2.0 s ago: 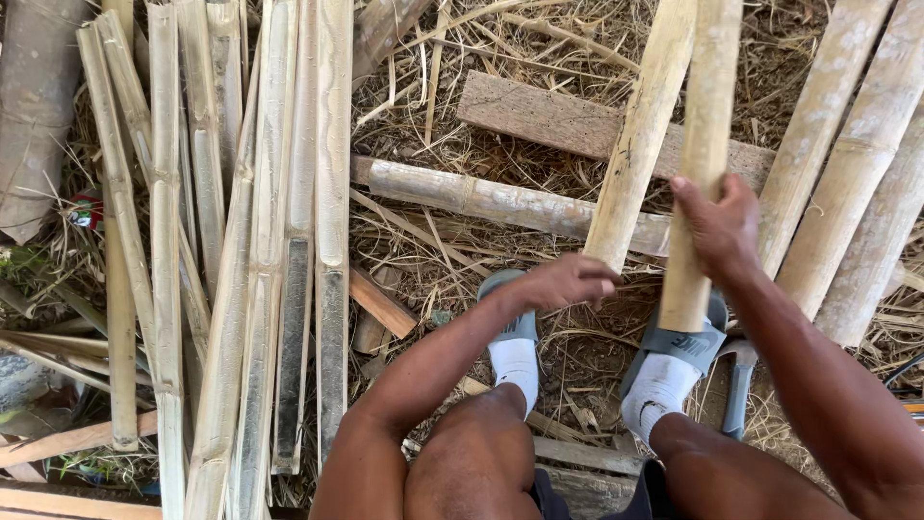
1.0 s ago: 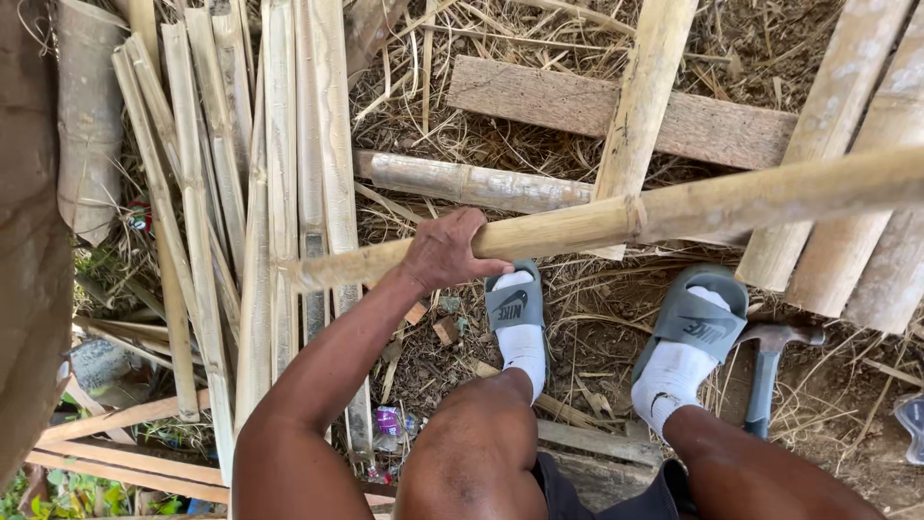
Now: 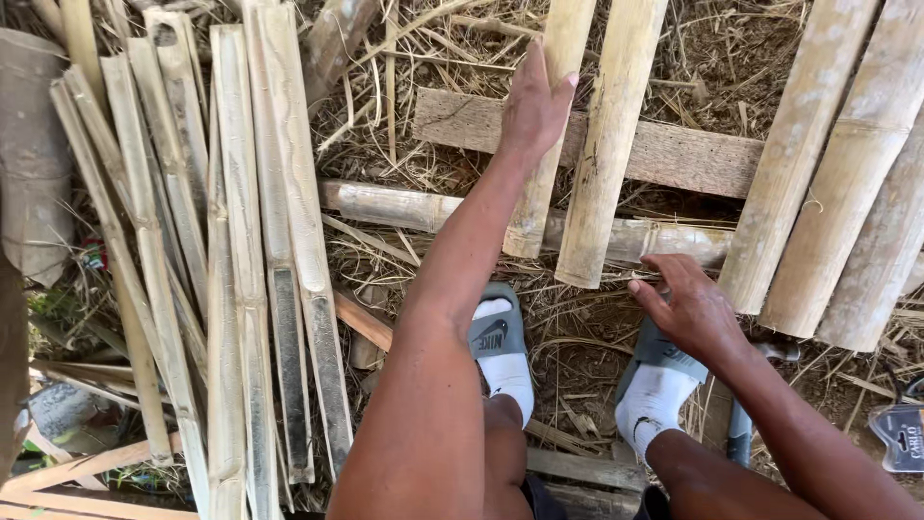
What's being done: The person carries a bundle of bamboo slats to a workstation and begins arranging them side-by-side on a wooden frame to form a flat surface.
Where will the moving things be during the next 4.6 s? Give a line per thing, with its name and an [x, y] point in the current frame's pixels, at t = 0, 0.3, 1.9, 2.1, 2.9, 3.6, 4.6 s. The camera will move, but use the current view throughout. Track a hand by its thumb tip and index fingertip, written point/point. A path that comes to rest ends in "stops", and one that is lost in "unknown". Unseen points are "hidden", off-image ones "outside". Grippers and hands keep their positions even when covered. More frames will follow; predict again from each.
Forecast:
split bamboo slat: [554, 108] [553, 129] [516, 163] stops
split bamboo slat: [308, 231] [308, 231] [328, 306] [305, 338] outside [606, 200] [570, 215]
split bamboo slat: [247, 267] [247, 267] [247, 267] [247, 267] [247, 267] [264, 315] [294, 359]
left hand: [574, 73]/[533, 33] [561, 102]/[536, 88] [361, 335]/[372, 333] [344, 341]/[357, 352] unknown

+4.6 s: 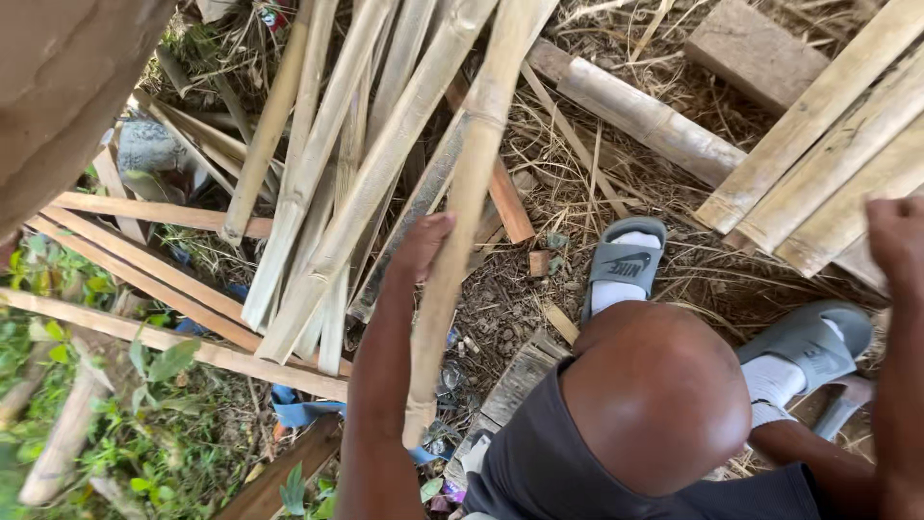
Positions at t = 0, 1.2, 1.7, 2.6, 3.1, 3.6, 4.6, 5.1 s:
split bamboo slat: [469, 188] outside outside [914, 216] outside stops
split bamboo slat with dark inside: [433, 181] [433, 181] [479, 102] [465, 105] [533, 139] [574, 163] [878, 77] outside
left hand: [453, 215]/[465, 225] outside [456, 184]/[424, 158] [429, 223]/[393, 197] [494, 203]/[516, 211] [573, 170]/[587, 176] outside [696, 46]/[692, 23]

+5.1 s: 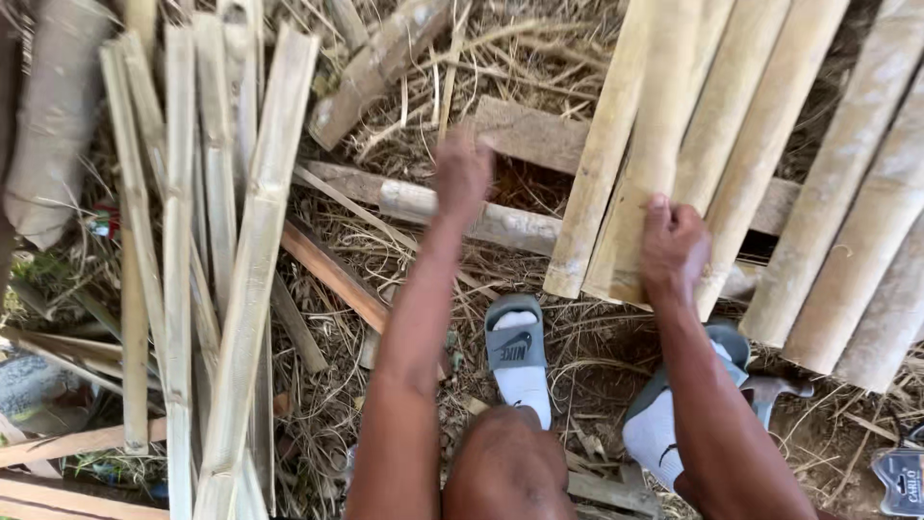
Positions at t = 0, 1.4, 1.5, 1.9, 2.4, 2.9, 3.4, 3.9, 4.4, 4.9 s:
split bamboo slat: [603, 137] [603, 137] [603, 137] [603, 137] [603, 137] [603, 137] [603, 137] [603, 137] [605, 151] [605, 157]
split bamboo slat: [765, 144] [765, 144] [765, 144] [765, 144] [754, 167] [747, 176] [741, 193] [751, 177] [755, 172] [757, 170]
split bamboo slat with dark inside: [660, 123] [639, 87] [615, 93] [554, 106] [552, 157] [551, 182] [553, 186] [560, 160] [564, 150] [561, 144]
short weathered bamboo piece: [383, 65] [419, 24] [410, 10] [405, 71] stops
left hand: [484, 146]/[472, 129] [433, 96]/[383, 78] [445, 57]/[380, 27] [540, 232]/[526, 225] [542, 243]/[519, 222] [529, 275]/[534, 278] [544, 278]/[538, 270] [549, 278]/[534, 271] [533, 270]/[533, 273] [586, 299]/[600, 307]
right hand: [655, 203]/[652, 221] [603, 214]/[638, 226] [584, 213]/[618, 222] [546, 219]/[560, 230] [687, 234]/[720, 212] [666, 270]/[693, 255] [673, 268]/[695, 258] [692, 279]/[718, 273] [569, 293]/[586, 294] [688, 257]/[731, 246]

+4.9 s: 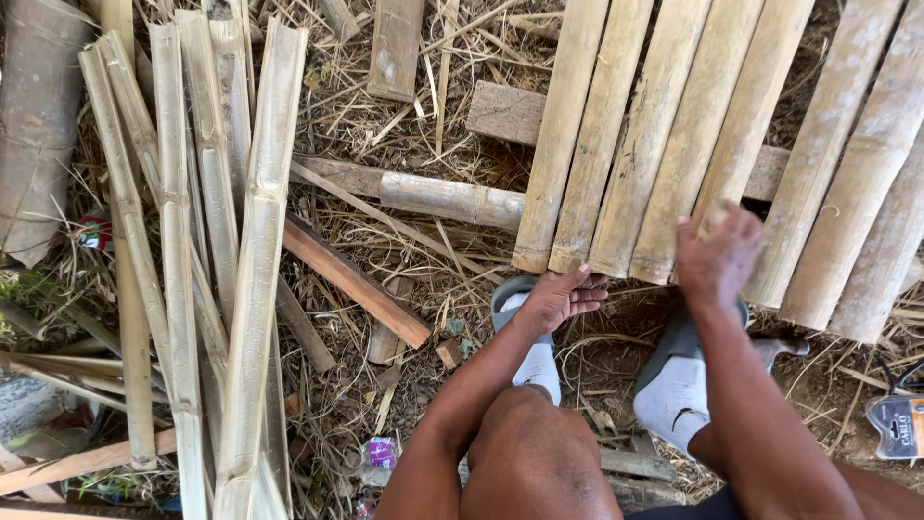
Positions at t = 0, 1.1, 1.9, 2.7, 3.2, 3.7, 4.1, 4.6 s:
split bamboo slat: [603, 123] [609, 95] [613, 72] [612, 82] [506, 124] [471, 116] [470, 99] [470, 99]
split bamboo slat with dark specks: [648, 130] [669, 63] [644, 151] stops
split bamboo slat: [746, 130] [744, 114] [745, 161] stops
split bamboo slat with dark inside: [560, 123] [560, 123] [560, 123] [560, 123] [560, 123] [560, 123] [586, 139] [597, 134]
left hand: [584, 268]/[598, 275] [591, 272]/[601, 280] [569, 252]/[580, 263] [571, 225]/[585, 226] [474, 260]/[501, 250] [451, 224]/[465, 234] [566, 240]/[563, 236] [563, 250]/[552, 229]
right hand: [681, 220]/[721, 207] [712, 90]/[793, 63] outside [893, 252]/outside [859, 232]/[909, 188] [832, 229]/[903, 185] [863, 240]/[915, 194] [883, 283]/outside

